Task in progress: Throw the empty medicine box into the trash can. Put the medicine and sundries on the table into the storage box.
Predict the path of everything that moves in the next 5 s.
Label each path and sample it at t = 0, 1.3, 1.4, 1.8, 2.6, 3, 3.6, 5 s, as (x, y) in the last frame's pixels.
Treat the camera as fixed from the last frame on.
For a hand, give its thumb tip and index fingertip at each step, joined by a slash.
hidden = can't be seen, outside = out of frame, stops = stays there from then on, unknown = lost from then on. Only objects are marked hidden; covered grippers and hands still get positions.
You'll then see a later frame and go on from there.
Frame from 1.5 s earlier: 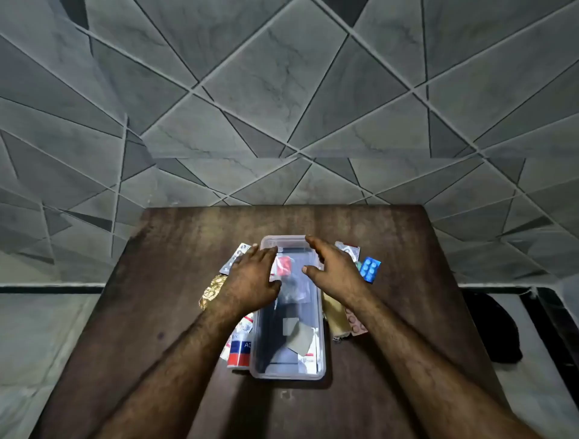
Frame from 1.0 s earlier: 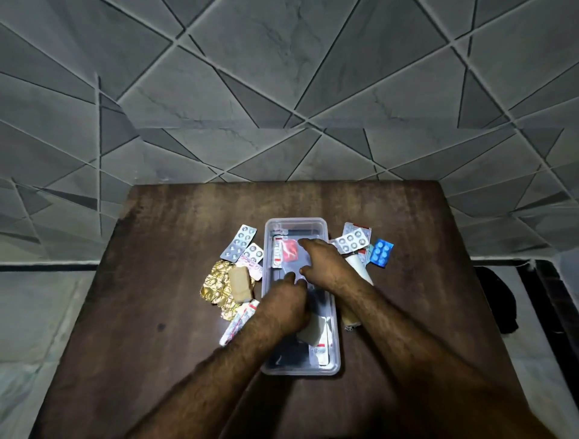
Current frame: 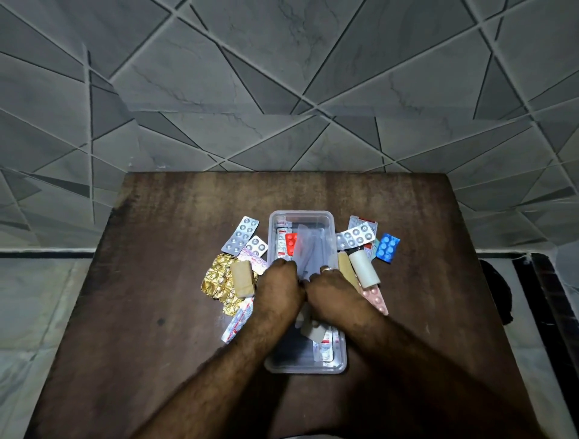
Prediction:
empty clear packet and grey card packaging: (312, 326) (345, 271) (373, 267) (522, 283) outside (541, 289) (529, 288) hidden
left hand: (299, 279)/(293, 269) (340, 256)/(344, 248) (366, 256)/(367, 252) (510, 280)/(508, 265) outside (542, 286)/(536, 290) (542, 288)/(521, 278) (548, 252)/(518, 196)
right hand: (316, 311)/(309, 288) (346, 273)/(354, 267) (373, 269)/(381, 267) (526, 279)/(526, 269) outside (543, 295)/(547, 297) (538, 287)/(526, 288) (562, 256)/(578, 223)

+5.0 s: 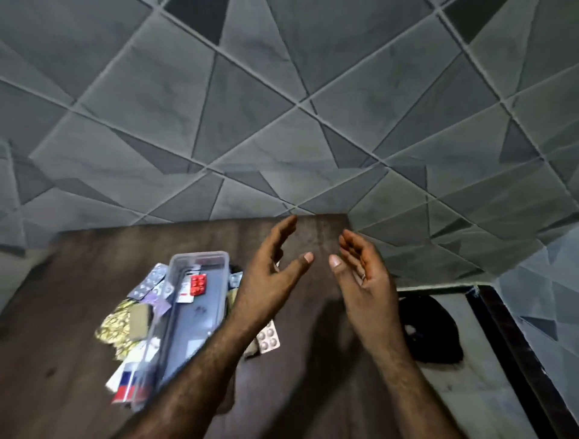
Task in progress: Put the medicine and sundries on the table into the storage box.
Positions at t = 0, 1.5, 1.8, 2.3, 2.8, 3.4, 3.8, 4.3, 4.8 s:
short tan bandage roll: (139, 321) (139, 321) (140, 313) (140, 308) (183, 291) (198, 292) (192, 299) stops
long tan bandage roll: (233, 299) (233, 299) (228, 313) (231, 307) (196, 286) (210, 289) (213, 305) stops
white gauze roll: (246, 297) (246, 297) (246, 297) (246, 297) (246, 297) (246, 297) (260, 291) (276, 285) (273, 295)
left hand: (313, 258)/(298, 218) (153, 321)/(152, 302) (142, 309)/(141, 307) (146, 306)/(134, 303) (186, 300)/(173, 285) (195, 292)/(192, 294) (148, 294)/(150, 281) (131, 371)/(134, 344) (136, 396)/(143, 350)
right hand: (332, 261)/(339, 235) (231, 327)/(240, 306) (232, 333)/(244, 310) (228, 329)/(246, 303) (183, 306)/(206, 283) (204, 318)/(208, 316) (254, 290)/(259, 280) (272, 297)/(282, 284) (272, 309)/(286, 291)

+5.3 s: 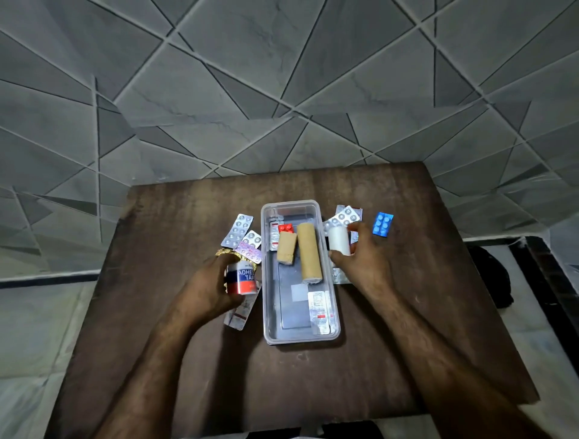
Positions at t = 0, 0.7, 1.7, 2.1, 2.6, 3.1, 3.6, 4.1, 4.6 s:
red, white and blue adhesive tape roll: (241, 279) (291, 313) (284, 313) stops
white gauze roll: (339, 241) hidden (308, 313) stops
pink blister pack: (364, 270) (364, 270) (359, 258) (359, 259) (365, 270) (316, 230) (291, 258) (288, 264) (289, 265)
purple-backed blister pack of brown pills: (249, 253) (249, 253) (256, 254) (257, 254) (248, 244) (257, 235) (275, 256) (273, 261) (273, 267)
left hand: (244, 297)/(239, 259) (296, 327)/(288, 293) (248, 260)/(249, 246) (249, 259)/(250, 250) (243, 249)/(237, 250) (259, 235)/(258, 239) (278, 259)/(276, 259) (277, 261)/(274, 255) (226, 260)/(213, 257)
right hand: (331, 253)/(348, 229) (303, 305)/(305, 282) (360, 269)/(368, 263) (351, 275)/(373, 264) (358, 275)/(365, 273) (320, 237)/(324, 234) (300, 258)/(300, 253) (305, 264)/(301, 257) (355, 255)/(355, 256)

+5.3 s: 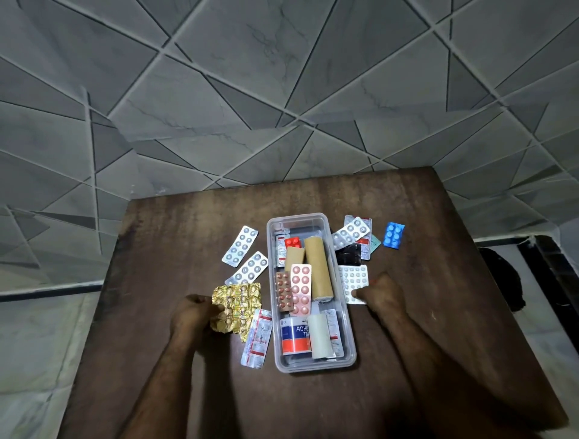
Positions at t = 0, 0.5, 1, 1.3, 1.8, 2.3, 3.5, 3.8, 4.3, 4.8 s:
gold foil pill strip: (235, 309) (222, 297) (247, 260) (272, 259) (288, 255) (297, 258) (289, 257) stops
wide silver blister pack of tiny pills: (354, 283) (364, 275) (349, 248) (325, 238) (307, 238) (312, 244) stops
silver ten-pill blister pack: (249, 270) (249, 270) (249, 270) (249, 270) (249, 270) (249, 270) (247, 258) (241, 266) (249, 267) (288, 293)
black blister pack: (348, 255) (348, 255) hidden hidden hidden hidden (347, 250) (363, 257) (374, 261) (316, 289)
left hand: (223, 311)/(215, 309) (203, 286)/(205, 281) (228, 255)/(227, 246) (253, 257)/(253, 249) (274, 249)/(270, 242) (285, 257)/(284, 252) (249, 283)/(240, 271) (242, 284)/(238, 282) (249, 277)/(248, 273) (286, 298)/(281, 291)
right hand: (348, 294)/(364, 290) (367, 280)/(372, 281) (354, 252)/(359, 250) (335, 243)/(339, 239) (320, 246)/(320, 243) (335, 238)/(332, 229) (351, 255)/(362, 252) (370, 262)/(373, 258) (377, 259)/(385, 258) (323, 282)/(329, 273)

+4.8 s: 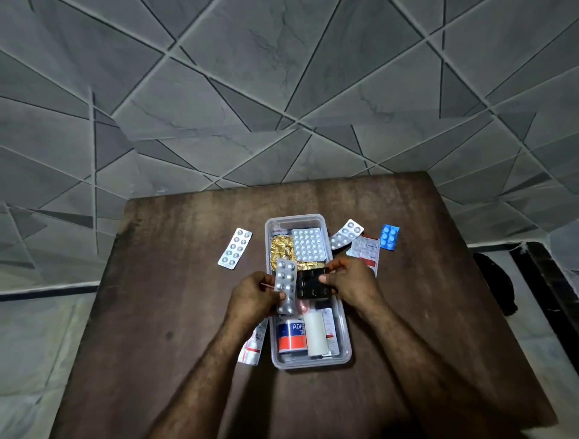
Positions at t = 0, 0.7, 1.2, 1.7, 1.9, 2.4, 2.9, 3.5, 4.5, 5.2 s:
narrow silver pill strip with red print: (253, 343) (253, 343) (260, 324) (253, 333) (243, 322) (263, 306) (291, 323) (299, 331) stops
wide silver pill strip with red band: (365, 253) (365, 253) (364, 256) (366, 259) (370, 264) (327, 294) (319, 323) (324, 327) stops
left hand: (283, 296)/(279, 289) (261, 271)/(257, 284) (270, 331)/(247, 318) (253, 327)/(246, 314) (235, 312)/(234, 304) (260, 296)/(261, 289) (278, 320)/(278, 303) (290, 302)/(280, 299) (241, 260)/(229, 253) (235, 271)/(227, 262)
right hand: (320, 280)/(326, 272) (337, 262)/(341, 265) (353, 267)/(370, 270) (358, 273)/(363, 272) (369, 274)/(373, 272) (339, 304)/(344, 305) (333, 332)/(339, 337) (338, 305)/(351, 311) (368, 257)/(364, 247) (365, 270)/(368, 265)

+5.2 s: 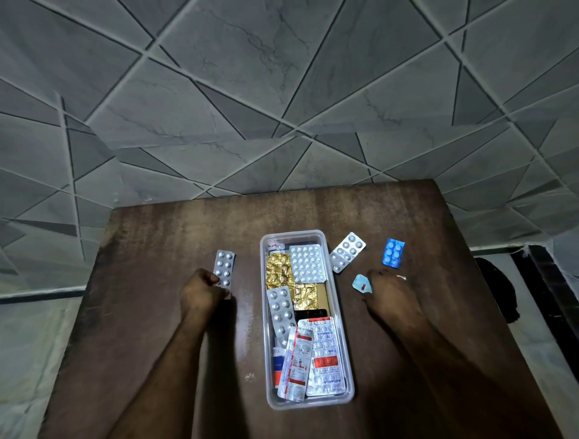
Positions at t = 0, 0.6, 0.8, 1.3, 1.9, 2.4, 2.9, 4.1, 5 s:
silver ten-pill blister pack: (223, 272) (253, 282) (272, 293) (288, 307) (292, 302) stops
small teal pill strip: (363, 284) (332, 271) (318, 278) (310, 291) stops
blue blister pack: (393, 253) (393, 253) (393, 253) (393, 253) (389, 251) (386, 253) (386, 270) (290, 263) (290, 263)
left hand: (228, 293)/(219, 283) (259, 306)/(250, 293) (279, 317)/(268, 306) (292, 314)/(279, 290) (285, 286)/(280, 271) (267, 287)/(255, 273) (274, 292)/(266, 279) (298, 280)/(288, 263) (301, 295)/(291, 277)
right hand: (368, 293)/(372, 286) (322, 273)/(333, 274) (306, 280)/(324, 283) (309, 278)/(321, 282) (369, 261)/(385, 248) (376, 261)/(388, 252) (383, 272)/(388, 262) (356, 246)/(352, 239) (362, 243)/(360, 237)

